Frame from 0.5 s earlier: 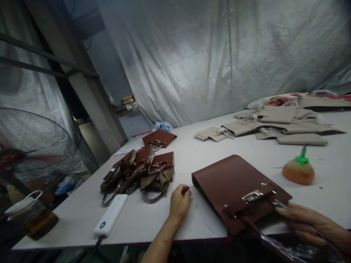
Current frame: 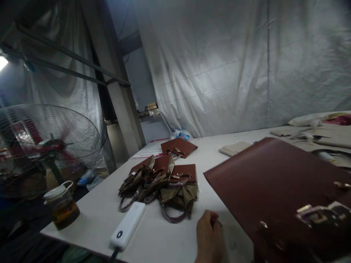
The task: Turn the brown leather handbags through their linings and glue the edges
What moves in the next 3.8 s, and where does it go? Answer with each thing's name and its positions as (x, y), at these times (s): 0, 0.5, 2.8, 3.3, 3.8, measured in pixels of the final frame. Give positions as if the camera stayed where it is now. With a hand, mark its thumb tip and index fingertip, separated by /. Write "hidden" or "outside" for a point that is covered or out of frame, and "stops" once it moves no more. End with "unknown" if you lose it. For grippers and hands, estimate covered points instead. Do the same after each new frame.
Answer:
brown leather handbag: (213, 168) (178, 140) hidden hidden (161, 148)

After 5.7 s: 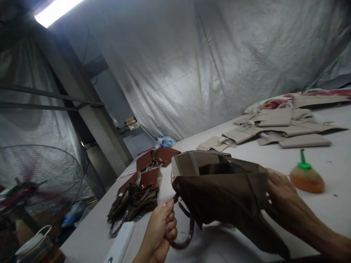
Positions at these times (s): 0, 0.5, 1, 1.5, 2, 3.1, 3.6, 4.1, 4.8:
brown leather handbag: (219, 190) (210, 196) (205, 194) (210, 197) (194, 193) (200, 203) (201, 203) (201, 203) (203, 204)
left hand: (174, 197)/(169, 206) (181, 213)/(185, 214) (163, 234)/(170, 230) (173, 226)/(157, 198) (163, 207)/(169, 193) (171, 187)/(170, 182) (171, 187)/(171, 182) (171, 187)/(172, 183) (169, 185)/(172, 186)
right hand: (261, 193)/(251, 176) (223, 233)/(210, 206) (201, 184)/(200, 174) (204, 233)/(195, 226) unknown

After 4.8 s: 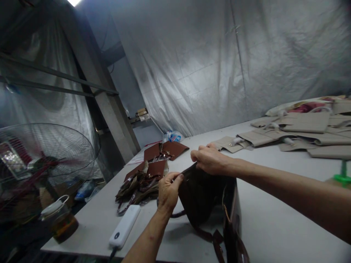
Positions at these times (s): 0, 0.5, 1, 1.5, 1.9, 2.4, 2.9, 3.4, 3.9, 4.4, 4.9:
brown leather handbag: (211, 201) (212, 202) (217, 202) (213, 202) (212, 203) (217, 203) (212, 202) (213, 202) (214, 202) (219, 200) (224, 200)
left hand: (181, 175)/(184, 178) (183, 175)/(185, 179) (191, 170)/(191, 173) (193, 171)/(194, 174) (194, 171)/(193, 172) (201, 164)/(201, 165) (202, 167)/(204, 165) (202, 168)/(204, 167) (200, 160)/(200, 161) (178, 168)/(179, 164) (193, 165)/(196, 159)
right hand: (200, 164)/(195, 162) (201, 165)/(198, 168) (208, 164)/(203, 160) (208, 159)/(204, 160) (209, 159)/(205, 161) (214, 160)/(206, 156) (216, 155)/(210, 155) (215, 156)/(212, 158) (211, 158)/(204, 151) (241, 192)/(227, 160) (244, 171)/(235, 164)

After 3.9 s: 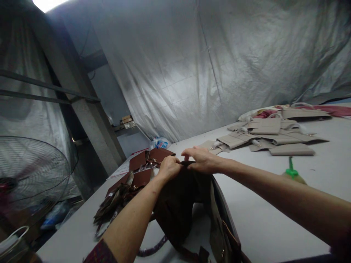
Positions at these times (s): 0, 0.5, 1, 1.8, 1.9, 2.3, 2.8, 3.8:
brown leather handbag: (195, 208) (198, 206) (203, 205) (202, 205) (202, 205) (199, 204) (201, 206) (210, 206)
left hand: (182, 167)/(182, 168) (161, 177)/(162, 173) (175, 173)/(178, 166) (175, 171)/(173, 174) (174, 171)/(173, 174) (174, 170)/(174, 173) (175, 170)/(174, 173) (175, 178)/(176, 174)
right hand: (191, 165)/(184, 159) (215, 196)/(203, 165) (218, 175)/(211, 169) (211, 168)/(209, 169) (210, 168)/(209, 169) (202, 166)/(203, 167) (191, 168)/(192, 167) (194, 164)/(193, 164)

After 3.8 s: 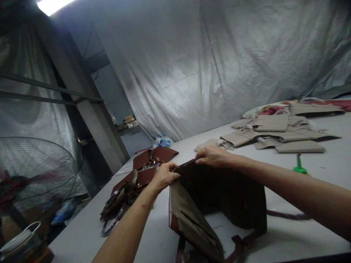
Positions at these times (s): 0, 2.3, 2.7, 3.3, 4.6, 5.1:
brown leather handbag: (214, 205) (228, 188) (200, 217) (223, 261) (239, 252) (246, 246)
left hand: (179, 177)/(180, 173) (187, 205)/(171, 188) (162, 204)/(160, 191) (179, 207)/(181, 197) (196, 195)/(197, 194) (193, 191)/(198, 194)
right hand: (198, 162)/(196, 162) (240, 193)/(229, 197) unknown

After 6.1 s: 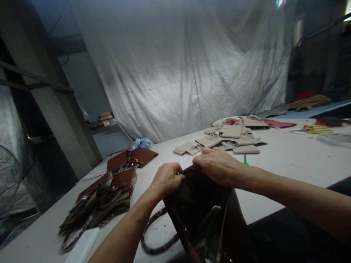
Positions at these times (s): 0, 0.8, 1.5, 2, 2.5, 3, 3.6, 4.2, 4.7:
brown leather handbag: (203, 212) (205, 214) (204, 211) (202, 215) (202, 215) (201, 213) (198, 215) (191, 216) (179, 202)
right hand: (203, 165)/(201, 169) (206, 164)/(203, 167) (204, 165)/(198, 165) (201, 176)/(189, 165) (196, 171)/(192, 170) (198, 166)/(192, 169) (194, 166)/(189, 168) (189, 169)/(185, 171) (191, 161)/(190, 160)

